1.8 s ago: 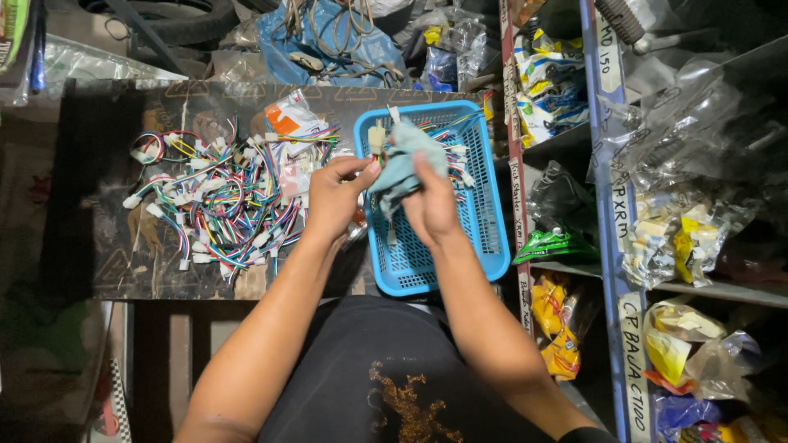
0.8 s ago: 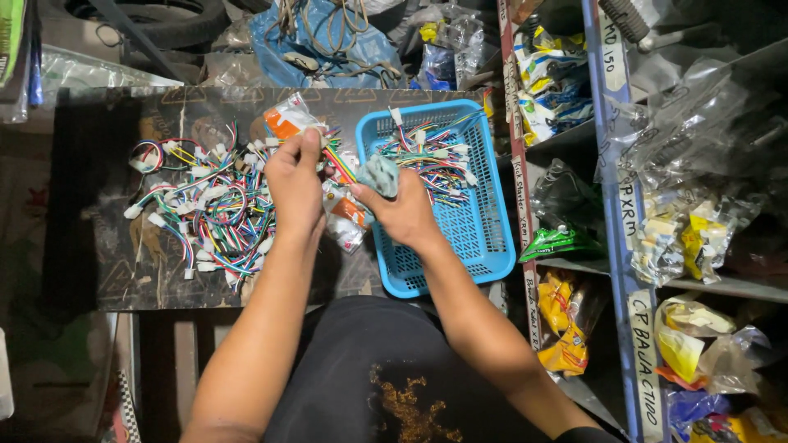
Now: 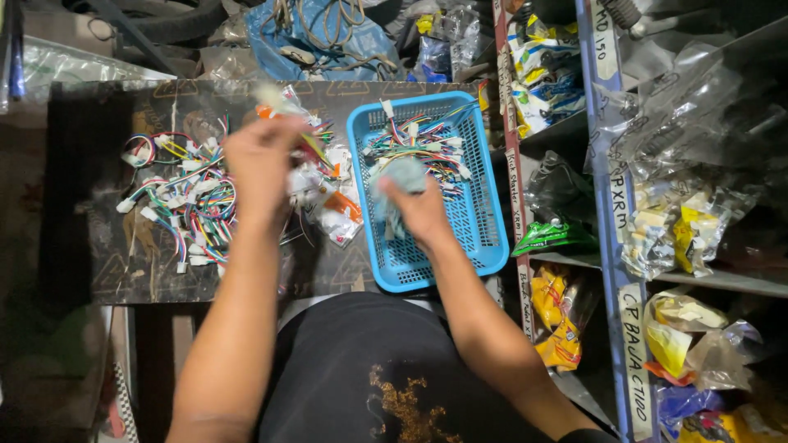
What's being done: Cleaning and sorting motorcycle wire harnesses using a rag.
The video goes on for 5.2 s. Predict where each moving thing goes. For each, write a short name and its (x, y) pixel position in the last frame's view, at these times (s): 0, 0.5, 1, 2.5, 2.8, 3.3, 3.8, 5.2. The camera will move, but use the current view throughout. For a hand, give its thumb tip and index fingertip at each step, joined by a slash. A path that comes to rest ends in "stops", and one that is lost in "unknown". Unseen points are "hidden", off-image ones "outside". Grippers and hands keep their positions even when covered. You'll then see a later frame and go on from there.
light blue-green rag: (401, 182) (430, 173) (526, 158) (294, 157) (297, 169) (373, 141) (415, 148) (391, 133)
multicolored wire harness with cream connector: (295, 126) (406, 213) (425, 176) hidden hidden hidden hidden hidden
multicolored wire harness with white connector: hidden hidden hidden hidden (270, 160) (335, 175) (402, 186) (373, 180)
left hand: (305, 117)/(301, 127) (408, 215)/(408, 217) (417, 168)/(431, 170) (266, 184)/(277, 180) (276, 158)/(279, 158) (343, 168)/(342, 166) (403, 197)/(412, 201) (370, 168)/(382, 167)
right hand: (376, 184)/(382, 178) (423, 162)/(406, 177) (538, 135)/(514, 146) (298, 174)/(290, 153) (280, 181)/(281, 175) (402, 127)/(364, 119) (402, 157)/(391, 171) (364, 143)/(374, 120)

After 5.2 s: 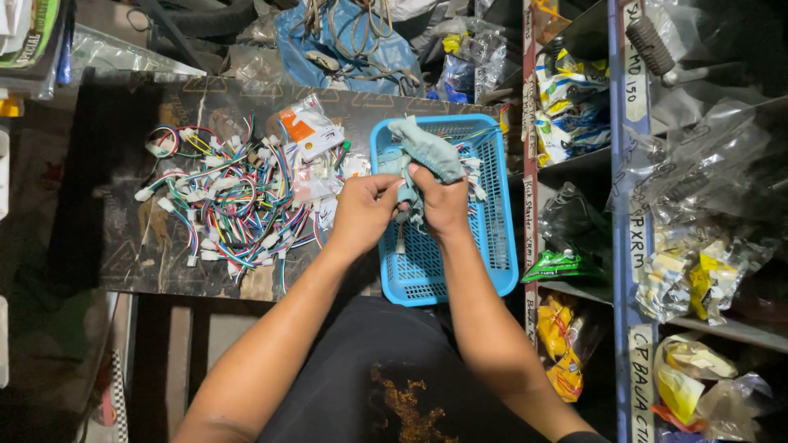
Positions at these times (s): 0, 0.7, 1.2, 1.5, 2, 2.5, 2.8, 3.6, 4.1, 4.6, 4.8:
light blue-green rag: (425, 154) (442, 161) (439, 157) (454, 169) (446, 176) (438, 175) (424, 171) (387, 171) (406, 162) (373, 160) (366, 156)
multicolored wire harness with white connector: (401, 197) (412, 183) (411, 190) (411, 195) (409, 200) (394, 212) (380, 189) (357, 174) (293, 141) (367, 177) (354, 169)
left hand: (398, 185)/(410, 184) (411, 188)/(416, 185) (411, 204)/(417, 205) (417, 202)/(417, 197) (410, 199)/(419, 206) (394, 191)/(405, 201) (390, 185)/(393, 180) (354, 164)/(371, 173) (274, 128)/(292, 134) (378, 167)/(377, 168) (363, 168)/(367, 172)
right hand: (397, 161)/(409, 139) (465, 141)/(441, 133) (420, 161)/(422, 151) (460, 150)/(455, 151) (468, 170)/(452, 151) (456, 172)/(438, 150) (414, 171)/(409, 163) (366, 185)/(385, 208) (388, 180)/(388, 169) (381, 174)/(385, 191) (373, 174)/(385, 189)

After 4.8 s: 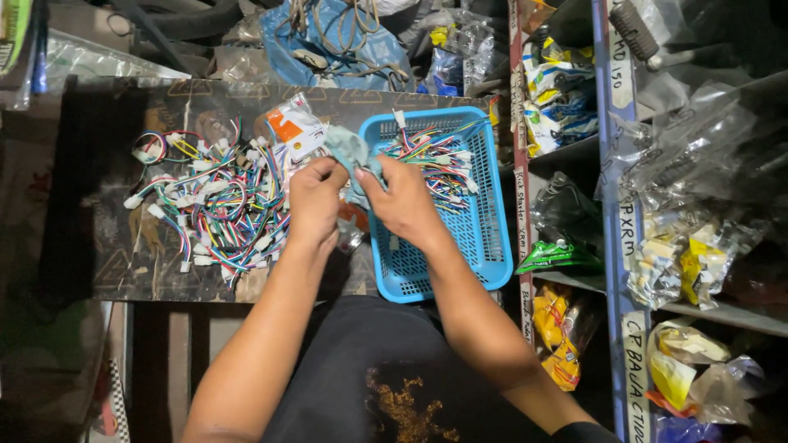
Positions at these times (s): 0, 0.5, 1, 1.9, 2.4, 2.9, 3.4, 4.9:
light blue-green rag: (351, 158) (362, 193) (378, 159) (523, 163) (361, 193) (268, 189) (280, 166) (392, 218)
multicolored wire harness with white connector: (342, 171) (311, 153) (375, 189) (419, 183) hidden hidden hidden hidden
yellow-green-blue wire harness with white connector: hidden hidden hidden hidden hidden hidden (261, 143) (357, 197)
left hand: (350, 170)/(353, 174) (297, 138)/(306, 142) (378, 197)/(383, 208) (402, 200)/(406, 202) (317, 214)/(325, 210) (260, 217)/(268, 214) (259, 198)/(272, 194) (328, 180)/(341, 180)
right hand: (359, 176)/(372, 191) (378, 204)/(388, 211) (368, 181)/(371, 185) (536, 154)/(516, 163) (372, 198)/(358, 176) (263, 202)/(265, 177) (274, 175)/(281, 158) (395, 224)/(397, 233)

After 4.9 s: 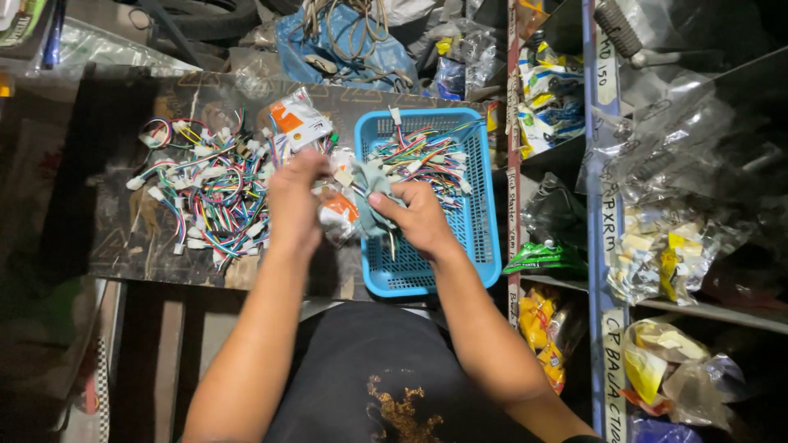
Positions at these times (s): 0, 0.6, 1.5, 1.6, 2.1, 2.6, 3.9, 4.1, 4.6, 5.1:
light blue-green rag: (372, 197) (361, 200) (385, 150) (381, 150) (356, 157) (334, 162) (402, 152) (392, 154) (396, 160) (476, 168)
yellow-green-blue wire harness with white connector: (339, 175) (349, 165) (344, 160) (348, 161) (337, 143) (310, 127) (369, 159) (380, 166) (379, 186) (415, 180)
left hand: (312, 157)/(325, 158) (344, 155)/(353, 151) (334, 139)/(326, 125) (337, 140)/(328, 123) (336, 141)/(307, 103) (299, 103)/(251, 90) (361, 177)/(363, 165) (369, 185)/(373, 174) (371, 196)/(374, 183) (415, 185)/(413, 175)
right hand: (374, 203)/(376, 213) (358, 182)/(356, 179) (394, 132)/(388, 133) (385, 139)/(381, 139) (349, 142)/(348, 142) (328, 171)/(343, 184) (430, 118)/(419, 116) (395, 130)/(388, 124) (414, 128)/(392, 122) (513, 142)/(500, 134)

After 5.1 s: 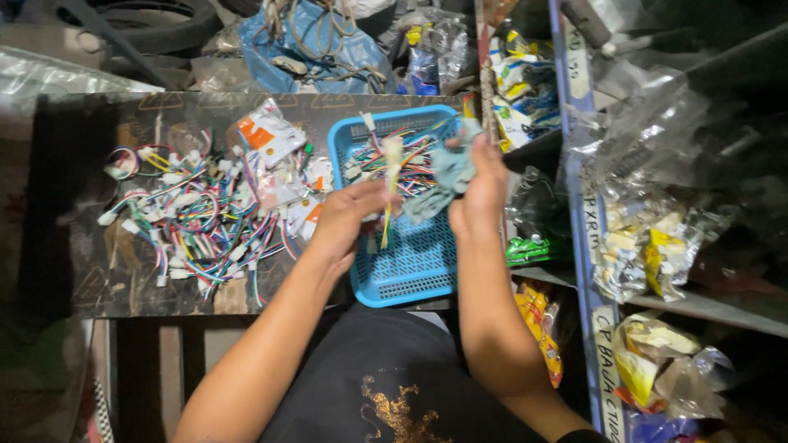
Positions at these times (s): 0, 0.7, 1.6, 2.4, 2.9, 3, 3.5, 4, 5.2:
light blue-green rag: (449, 170) (373, 190) (252, 233) (309, 185) (375, 211) (372, 212) (316, 209) (289, 199) (343, 194)
red-blue wire harness with white connector: hidden hidden (255, 220) (273, 184) (354, 213) (359, 218) (308, 183) (274, 161) (330, 209)
left hand: (389, 196)/(387, 184) (343, 204)/(355, 198) (255, 227)/(252, 224) (260, 190)/(261, 179) (354, 214)/(338, 194) (358, 217)/(341, 201) (309, 178)/(307, 168) (245, 130)/(260, 131) (334, 197)/(333, 193)
right hand: (484, 140)/(470, 132) (390, 163)/(395, 137) (251, 228)/(252, 229) (325, 169)/(321, 160) (373, 196)/(367, 177) (367, 200)/(360, 188) (305, 189)/(308, 201) (298, 178)/(294, 193) (328, 177)/(333, 182)

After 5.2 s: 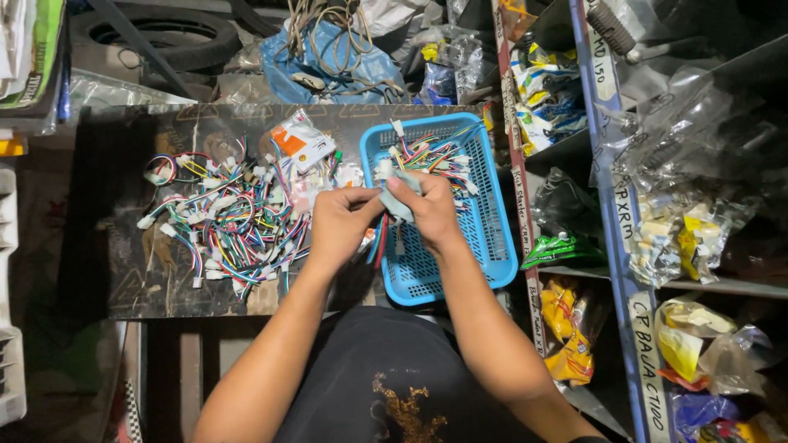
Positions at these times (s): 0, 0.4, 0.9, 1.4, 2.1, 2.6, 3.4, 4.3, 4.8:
light blue-green rag: (398, 197) (405, 197) (384, 181) (392, 201) (407, 182) (412, 196) (531, 192) (328, 218) (285, 209)
red-blue wire harness with white connector: (383, 212) (389, 213) (389, 208) (383, 192) (341, 173) (394, 222) (423, 192) hidden hidden
left hand: (385, 201)/(383, 197) (385, 204)/(387, 199) (384, 202)/(388, 204) (383, 186)/(383, 173) (337, 160)/(346, 161) (397, 222)/(397, 196) (437, 215)/(423, 198) (300, 231)/(307, 226) (258, 228)/(267, 223)
right hand: (385, 181)/(388, 186) (390, 182)/(392, 190) (393, 179)/(390, 189) (377, 203)/(386, 215) (414, 169)/(411, 186) (411, 198)/(407, 196) (528, 195)/(541, 180) (331, 225)/(327, 205) (292, 218)/(289, 195)

